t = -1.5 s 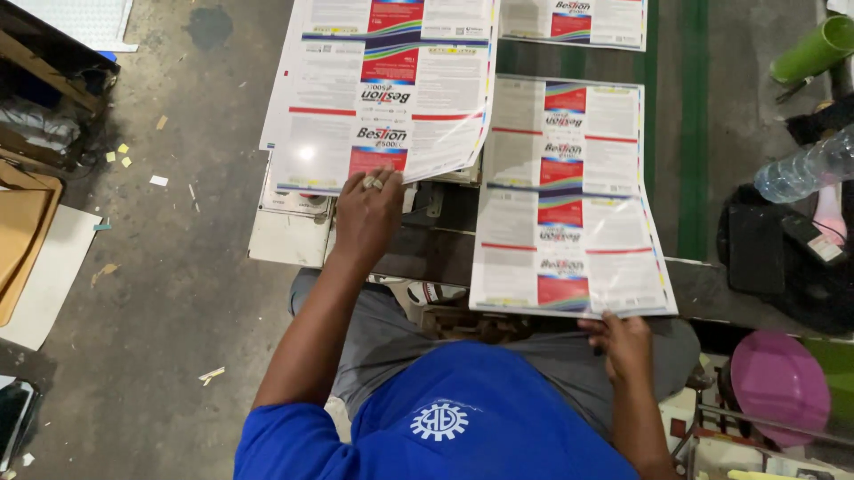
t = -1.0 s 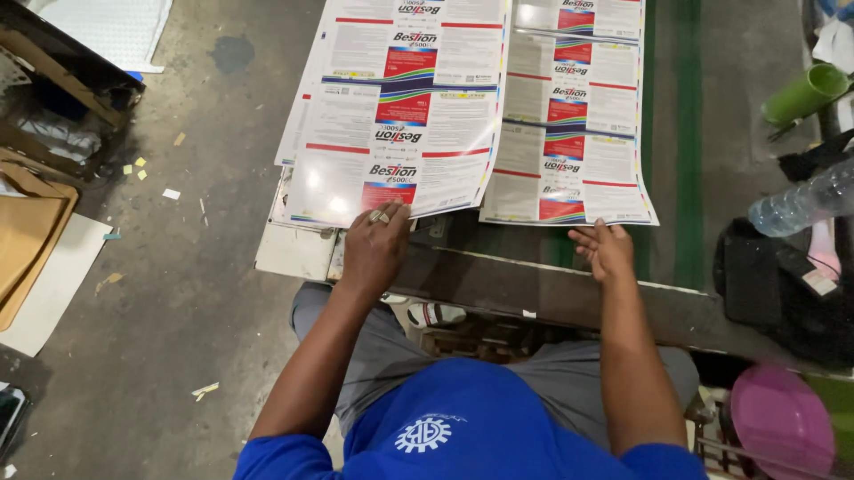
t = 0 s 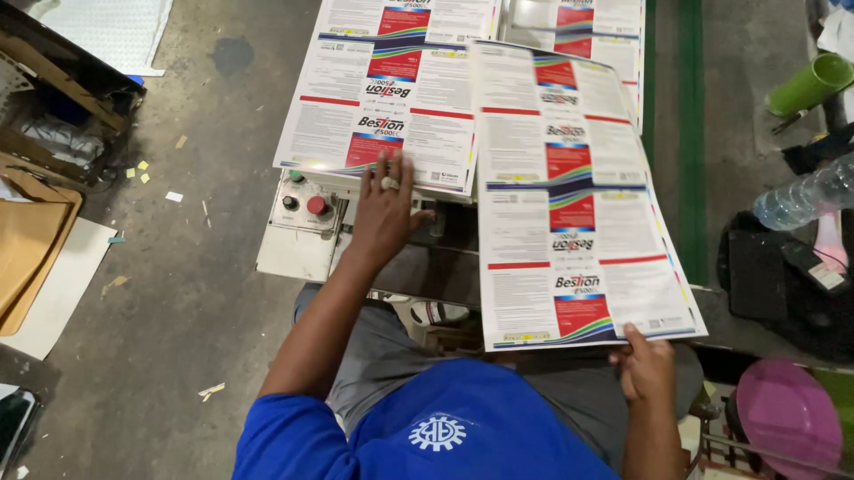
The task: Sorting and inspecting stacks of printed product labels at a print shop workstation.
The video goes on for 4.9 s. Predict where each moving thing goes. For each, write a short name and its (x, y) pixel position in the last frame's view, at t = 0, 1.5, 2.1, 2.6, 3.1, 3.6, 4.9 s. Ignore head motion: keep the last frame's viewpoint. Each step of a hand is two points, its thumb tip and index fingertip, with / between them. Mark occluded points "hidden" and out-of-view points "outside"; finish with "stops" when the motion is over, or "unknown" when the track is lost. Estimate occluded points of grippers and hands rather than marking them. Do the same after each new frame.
printed label sheet: (571, 188) (599, 46) (599, 46) hidden hidden hidden hidden
printed label sheet: (396, 45) (467, 138) (585, 219) (566, 174) (589, 115) (589, 115) hidden
printed label sheet: hidden (341, 38) (407, 60) (428, 89) (489, 132) (584, 181) (655, 131)
printed label sheet: hidden hidden hidden hidden (346, 43) (417, 44) (456, 127)
left hand: (434, 208)/(410, 156) (526, 298)/(532, 275) (411, 210)/(403, 177) (415, 220)/(417, 208) (496, 283)/(515, 257) (437, 198)/(427, 159) (469, 281)/(480, 259)
right hand: (629, 328)/(630, 323) (551, 273)/(547, 259) (640, 346)/(639, 340) (596, 270)/(592, 265) (534, 296)/(527, 274) (632, 322)/(631, 315) (558, 289)/(554, 275)

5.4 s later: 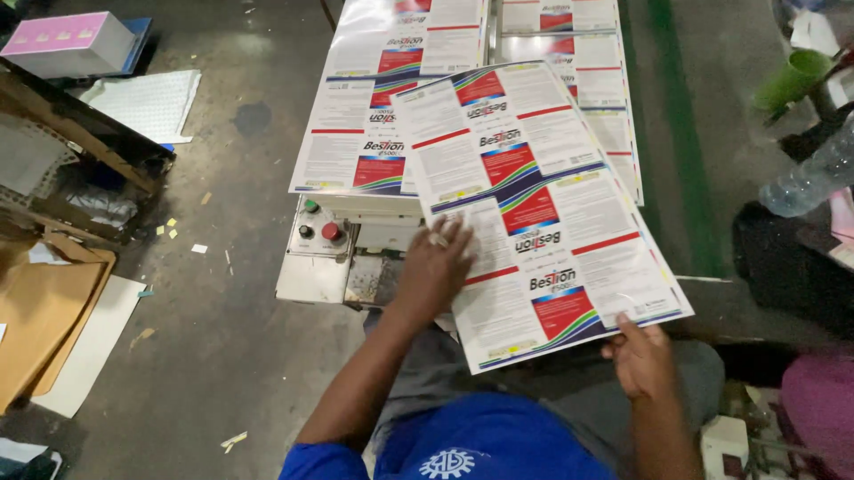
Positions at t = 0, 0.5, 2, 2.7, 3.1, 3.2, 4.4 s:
printed label sheet: (522, 188) (592, 234) (577, 103) (577, 103) hidden hidden hidden
printed label sheet: (394, 77) (403, 90) (494, 169) (587, 235) (576, 199) (574, 184) (572, 73)
printed label sheet: hidden hidden (355, 79) (418, 101) (429, 115) (428, 116) (594, 217)
left hand: (470, 260)/(468, 230) (421, 219)/(413, 192) (494, 263)/(488, 234) (407, 211)/(411, 195) (423, 240)/(427, 222) (424, 240)/(427, 222) (408, 216)/(409, 192)
right hand: (620, 317)/(620, 310) (647, 365)/(643, 358) (592, 288)/(593, 277) (661, 361)/(662, 356) (633, 296)/(636, 287) (631, 274)/(633, 267) (666, 355)/(667, 346)

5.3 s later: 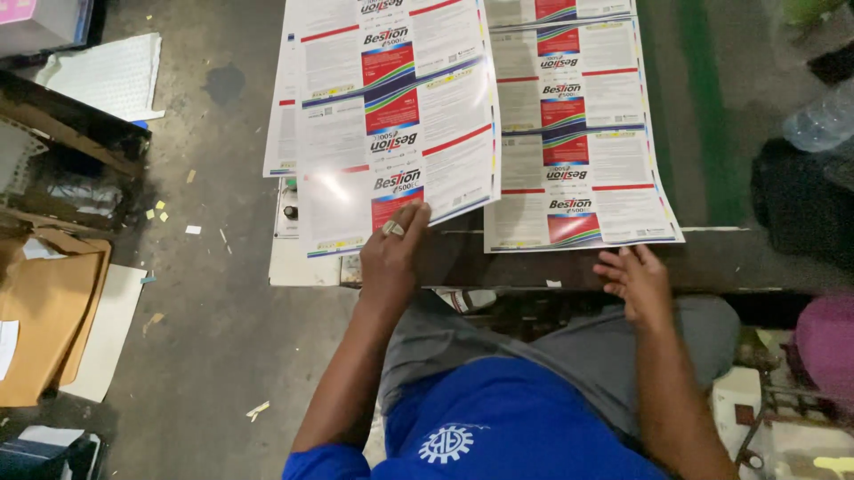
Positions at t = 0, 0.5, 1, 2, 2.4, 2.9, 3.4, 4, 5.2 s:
printed label sheet: (564, 131) (587, 75) (587, 75) hidden hidden hidden hidden hidden hidden
printed label sheet: (390, 88) (458, 139) (580, 177) (565, 137) (587, 95) (587, 95) hidden hidden hidden
printed label sheet: hidden (310, 63) (366, 45) (389, 90) (448, 139) (564, 162) (585, 210) (563, 145) (537, 38)
printed label sheet: hidden hidden hidden hidden (306, 75) (364, 43) (384, 77) (389, 94) (603, 189)
left hand: (409, 237)/(422, 206) (542, 296)/(539, 257) (418, 201)/(391, 164) (415, 235)/(421, 208) (532, 292)/(540, 262) (418, 187)/(387, 146) (400, 207)/(399, 190) (415, 231)/(416, 210) (405, 202)/(393, 173)
right hand: (624, 248)/(618, 243) (575, 263)/(570, 247) (672, 317)/(673, 307) (634, 258)/(628, 253) (560, 280)/(550, 265) (673, 307)/(672, 299) (672, 340)/(671, 333) (636, 261)/(629, 257) (683, 331)/(677, 326)

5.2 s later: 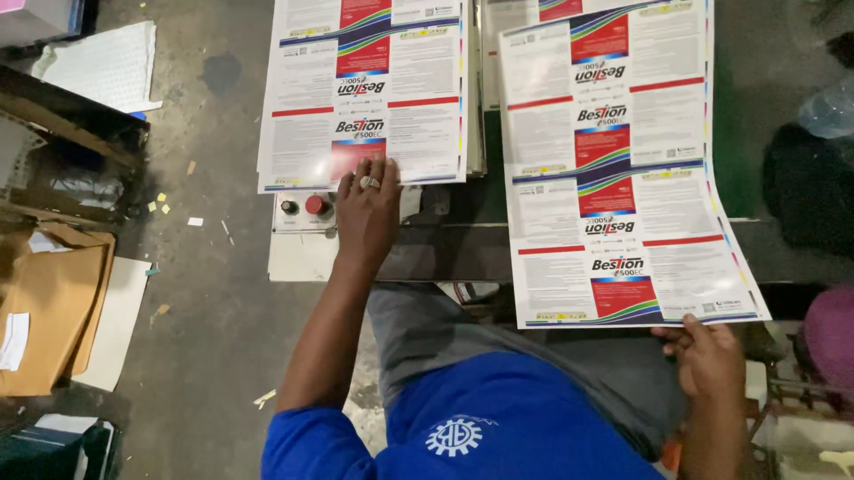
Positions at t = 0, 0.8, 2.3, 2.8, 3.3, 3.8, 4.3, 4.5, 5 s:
printed label sheet: (604, 171) (569, 133) (561, 35) hidden hidden hidden hidden hidden hidden
printed label sheet: (363, 36) (370, 76) (590, 193) (563, 140) (581, 71) (581, 71) hidden hidden hidden
printed label sheet: hidden hidden (367, 48) (380, 75) (408, 110) (548, 149) (581, 197) (575, 188) (564, 116)
printed label sheet: hidden hidden hidden hidden (290, 75) (347, 54) (368, 53) (379, 64) (377, 71)
left hand: (399, 189)/(386, 158) (406, 217)/(404, 200) (395, 190)/(393, 168) (410, 215)/(409, 192) (512, 253)/(520, 218) (427, 177)/(400, 136) (398, 182)/(394, 168) (410, 203)/(407, 192) (412, 213)/(412, 196)
right hand: (685, 316)/(679, 311) (631, 239)/(626, 231) (675, 319)/(679, 311) (631, 242)/(629, 233) (560, 252)/(548, 234) (674, 288)/(673, 283) (679, 324)/(678, 313) (664, 313)/(663, 302) (641, 218)/(639, 209)

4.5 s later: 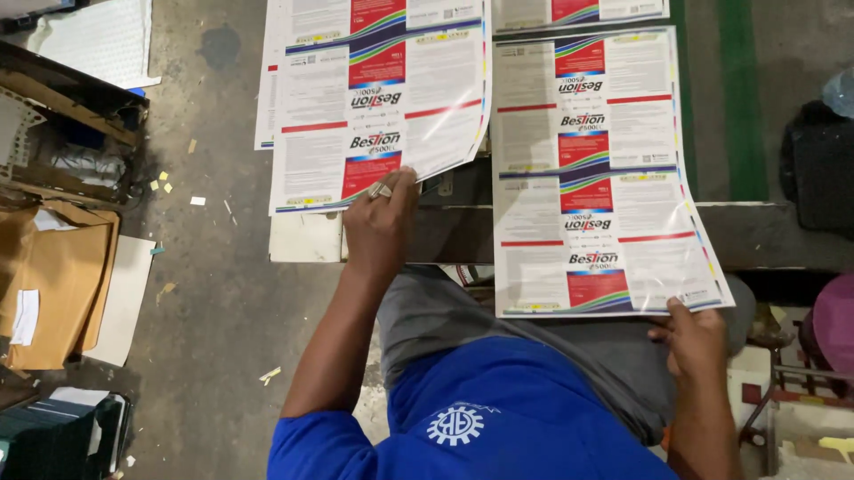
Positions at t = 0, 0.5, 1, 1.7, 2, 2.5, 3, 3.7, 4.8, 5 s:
printed label sheet: (586, 173) (576, 96) (572, 14) (572, 14) hidden hidden hidden hidden hidden hidden
printed label sheet: (378, 39) (375, 46) (437, 109) (597, 179) (582, 172) (571, 95) (579, 24) (579, 24) hidden hidden
printed label sheet: hidden hidden (282, 35) (359, 11) (373, 34) (375, 49) (452, 110) (599, 183) (476, 91) (476, 91)
printed label sheet: hidden hidden hidden hidden hidden hidden (290, 32) (364, 21) (430, 112) (476, 122)
left hand: (412, 187)/(410, 176) (415, 198)/(414, 180) (550, 278)/(554, 243) (398, 171)/(399, 148) (414, 185)/(411, 168) (440, 214)/(435, 185) (549, 269)/(546, 231) (395, 168)/(395, 147) (557, 276)/(550, 235) (499, 214)/(490, 175)
right hand: (673, 301)/(672, 290) (653, 203)/(651, 193) (568, 243)/(559, 224) (685, 308)/(689, 295) (667, 299)/(668, 289) (643, 226)/(644, 215) (594, 238)/(594, 217) (690, 311)/(690, 302) (585, 248)/(574, 251) (626, 246)/(623, 234)

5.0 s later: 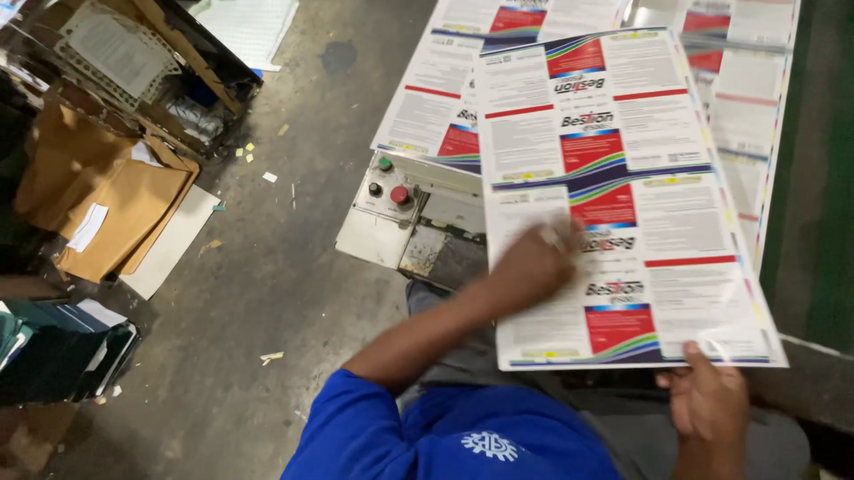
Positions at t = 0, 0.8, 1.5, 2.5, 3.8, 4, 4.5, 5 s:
printed label sheet: (598, 180) (682, 266) (685, 192) (685, 192) hidden hidden hidden hidden
printed label sheet: (460, 40) (536, 82) (545, 105) (685, 252) (748, 154) stops
printed label sheet: hidden hidden hidden (507, 56) (556, 136) (565, 168) (653, 251) (653, 274)
printed label sheet: hidden hidden hidden hidden (472, 43) (472, 43) (535, 42) (549, 84)
left hand: (576, 269)/(579, 232) (513, 209)/(516, 191) (527, 254)/(535, 231) (506, 202)/(502, 162) (588, 308)/(601, 284) (617, 347)/(626, 313) (508, 208)/(490, 151) (508, 213)/(516, 193)
right hand: (686, 344)/(685, 331) (717, 429)/(719, 422) (691, 358)/(703, 349) (733, 423)/(730, 413) (620, 338)/(622, 315) (638, 330)/(635, 315) (741, 423)/(740, 414) (721, 424)/(727, 413)

